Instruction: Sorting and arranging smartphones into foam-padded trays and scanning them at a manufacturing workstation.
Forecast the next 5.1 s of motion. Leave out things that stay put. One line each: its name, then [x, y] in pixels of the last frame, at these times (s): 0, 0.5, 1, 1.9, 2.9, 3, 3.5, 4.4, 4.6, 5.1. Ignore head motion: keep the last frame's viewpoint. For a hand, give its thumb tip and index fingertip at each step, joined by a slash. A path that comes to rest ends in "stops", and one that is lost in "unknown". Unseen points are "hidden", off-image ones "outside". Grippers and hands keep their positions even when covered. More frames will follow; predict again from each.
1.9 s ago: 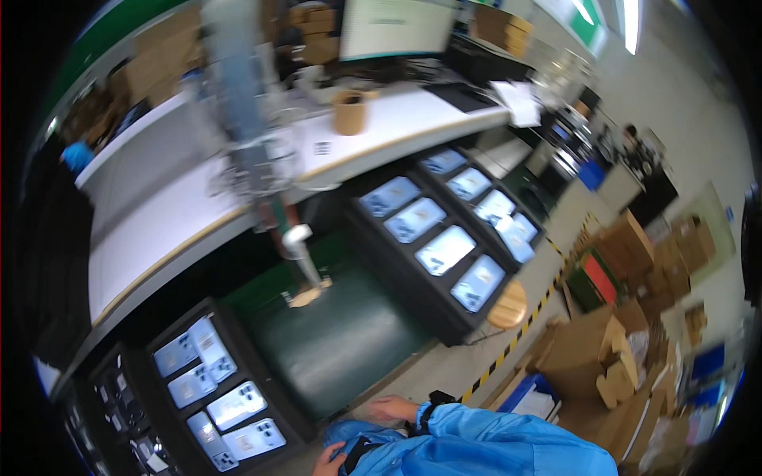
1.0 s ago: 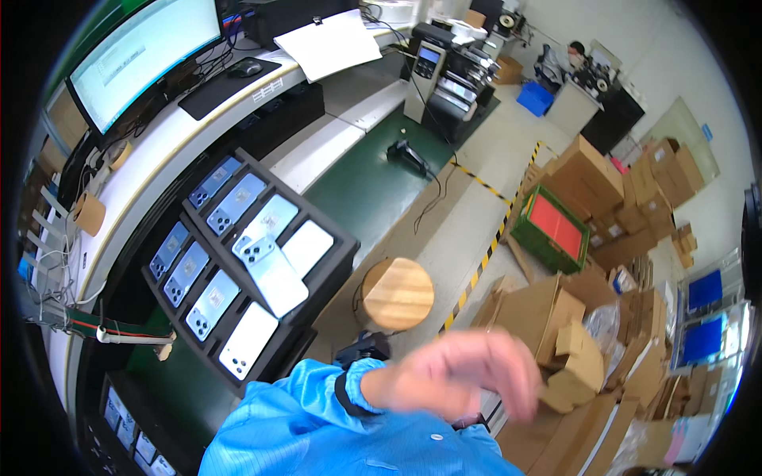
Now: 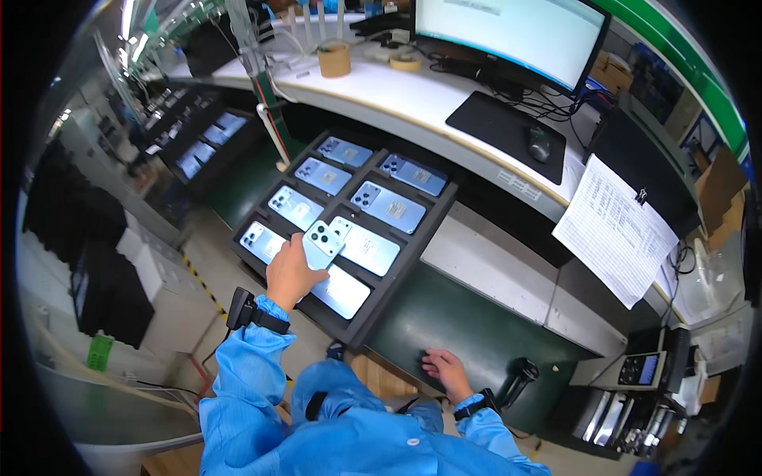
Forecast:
light blue smartphone: [318, 249] [427, 399] [455, 336] [430, 370] [404, 334] [415, 319] [443, 286] [453, 295] [456, 295] [450, 290]
black handheld barcode scanner: [519, 381] [519, 381] [519, 381] hidden hidden hidden [506, 357] [541, 363] stops
stack of black foam trays with phones: [343, 228] [343, 228] [343, 228] [339, 243] [327, 219] stops
left hand: [321, 276]/[301, 238] [430, 401]/[436, 385] [449, 315]/[472, 330] [429, 386]/[439, 378] [410, 346]/[422, 339] [422, 316]/[435, 315] [433, 263]/[460, 274] [461, 294]/[467, 290] [465, 294]/[471, 292] [458, 288]/[465, 286]
right hand: [434, 356]/[427, 352] [448, 361]/[443, 358] [457, 369]/[459, 362] [421, 316]/[435, 278] [465, 295]/[477, 278] [537, 342]/[556, 337] [509, 350]/[506, 343] [535, 362]/[540, 367] [536, 358]/[543, 364] [485, 332]/[488, 329]

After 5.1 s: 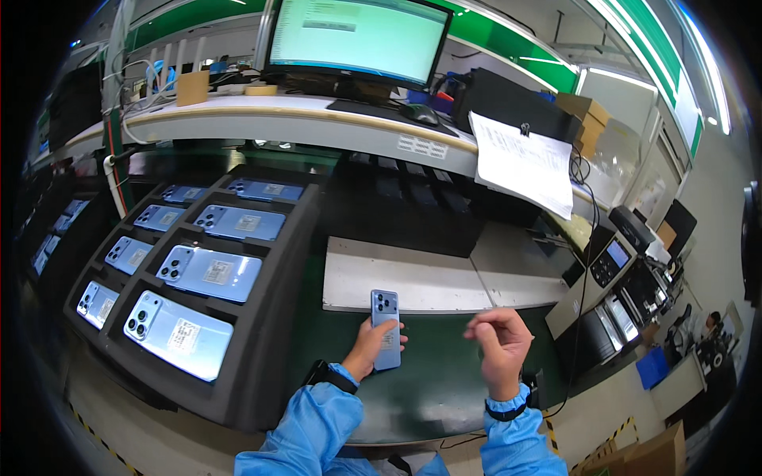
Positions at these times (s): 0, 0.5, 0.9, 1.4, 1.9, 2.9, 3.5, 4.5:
white printed label: hidden hidden hidden hidden hidden [621, 300] [620, 308] [406, 341]
left hand: [393, 321]/[397, 319] [390, 321]/[393, 320] [391, 330]/[395, 327] [389, 322]/[390, 321] [389, 325]/[392, 324] [374, 318]/[383, 318] [357, 306]/[397, 309] [400, 333]/[396, 319]
right hand: [479, 324]/[479, 318] [549, 358]/[538, 374] [511, 355]/[505, 369] [506, 351]/[513, 356] [508, 374]/[512, 375] [583, 298]/[593, 293] [627, 302]/[622, 306] [415, 349]/[417, 351]

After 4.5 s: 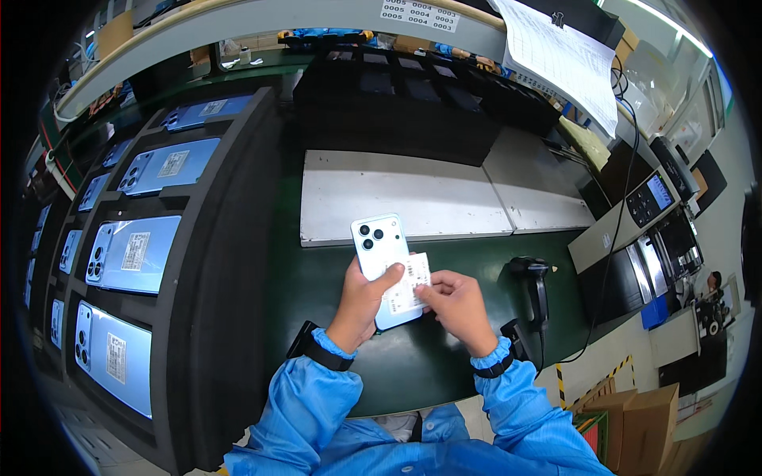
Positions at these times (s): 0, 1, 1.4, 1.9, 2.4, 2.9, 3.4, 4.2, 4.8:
light blue smartphone: [386, 271] [389, 268] [422, 257] [422, 243] [408, 233] [360, 65] hidden hidden hidden
white printed label: [407, 283] [415, 257] [406, 248] [391, 235] hidden hidden hidden hidden hidden
left hand: [399, 269]/[393, 249] [387, 259]/[385, 245] [412, 276]/[403, 245] [351, 245]/[393, 246] [372, 255]/[391, 253] [435, 292]/[435, 287] [434, 297]/[432, 289] [436, 288]/[434, 286] [380, 427]/[381, 421]
right hand: [419, 287]/[421, 288] [403, 298]/[398, 282] [451, 239]/[444, 235] [424, 248]/[432, 227] [406, 233]/[404, 223] [360, 49]/[365, 45] [340, 84]/[348, 77] [334, 62]/[336, 46] [290, 231]/[266, 243]

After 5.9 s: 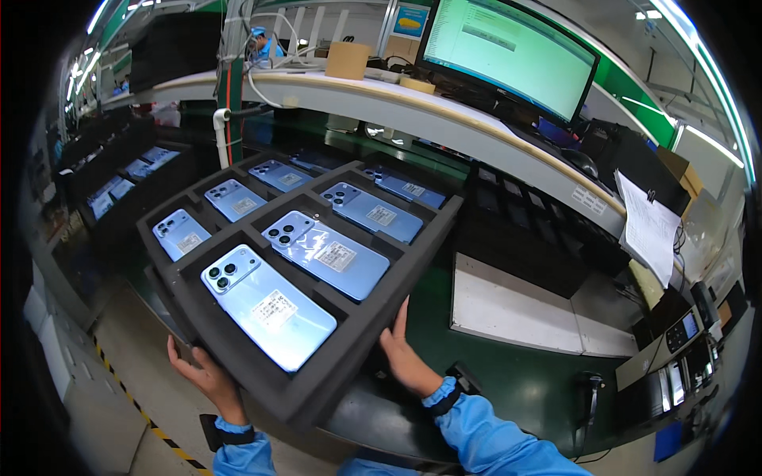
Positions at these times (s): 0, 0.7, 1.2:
stack of black foam trays with phones: [304, 268] [286, 244] [291, 242]
left hand: [193, 350]/[171, 331] [176, 271]/[176, 269] [166, 272]/[176, 278]
right hand: [381, 329]/[408, 295] [395, 389]/[366, 369] [399, 407]/[371, 387]

